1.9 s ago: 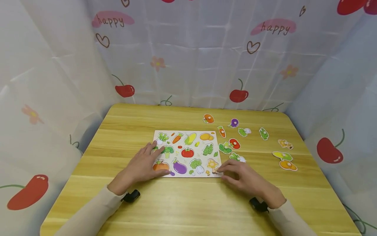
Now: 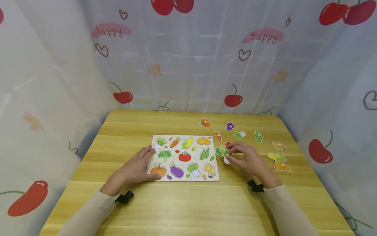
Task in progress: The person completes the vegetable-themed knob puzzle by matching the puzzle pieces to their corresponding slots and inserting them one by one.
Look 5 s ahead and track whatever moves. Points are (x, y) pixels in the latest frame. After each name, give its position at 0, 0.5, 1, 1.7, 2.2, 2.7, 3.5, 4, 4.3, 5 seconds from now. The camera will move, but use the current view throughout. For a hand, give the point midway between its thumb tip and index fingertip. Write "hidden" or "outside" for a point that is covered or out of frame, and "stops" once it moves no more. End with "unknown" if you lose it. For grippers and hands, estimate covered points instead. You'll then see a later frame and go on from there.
white radish puzzle piece: (226, 156) (208, 149) (187, 146) (169, 141) (160, 143) stops
right hand: (229, 157) (211, 148) (191, 145) (171, 141) (162, 143) (160, 143) (163, 143) (178, 138) (188, 136) (212, 133)

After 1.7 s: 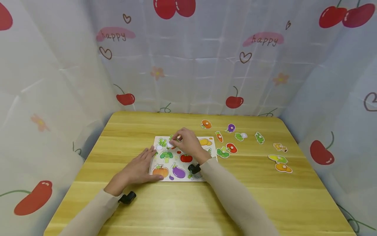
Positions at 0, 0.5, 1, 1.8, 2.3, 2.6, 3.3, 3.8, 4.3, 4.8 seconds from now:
white radish puzzle piece: (171, 142) (162, 144) stops
right hand: (173, 142) (164, 144) (162, 144) (165, 144) (180, 139) (190, 137) (214, 134) (220, 136) stops

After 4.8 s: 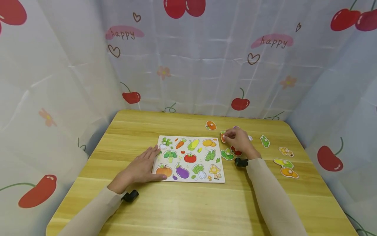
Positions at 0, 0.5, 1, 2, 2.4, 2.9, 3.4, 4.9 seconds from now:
orange carrot puzzle piece: (223, 137) (220, 136) (212, 136) (193, 139) (185, 141) (180, 143) stops
right hand: (225, 137) (222, 135) (214, 137) (194, 138) (187, 141) (181, 143) stops

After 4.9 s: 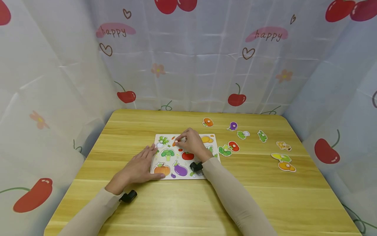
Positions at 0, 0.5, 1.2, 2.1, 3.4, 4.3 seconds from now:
right hand: (178, 143) (180, 143) (187, 143) (207, 144) (268, 151) (278, 156)

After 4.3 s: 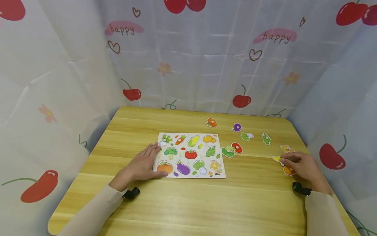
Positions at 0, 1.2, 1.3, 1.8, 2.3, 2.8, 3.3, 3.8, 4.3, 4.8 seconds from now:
yellow corn puzzle piece: (282, 160) (267, 152) (264, 151) (256, 152) (249, 152) (241, 151) (236, 151) (231, 148) (225, 148) (221, 146)
right hand: (282, 159) (268, 152) (264, 152) (256, 152) (249, 152) (242, 153) (237, 152) (232, 151) (226, 149) (221, 147)

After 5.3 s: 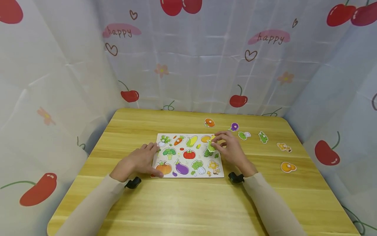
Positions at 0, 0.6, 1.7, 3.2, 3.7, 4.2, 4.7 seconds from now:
yellow corn puzzle piece: (212, 144) (203, 143) (192, 142) stops
right hand: (214, 144) (206, 142) (194, 140) stops

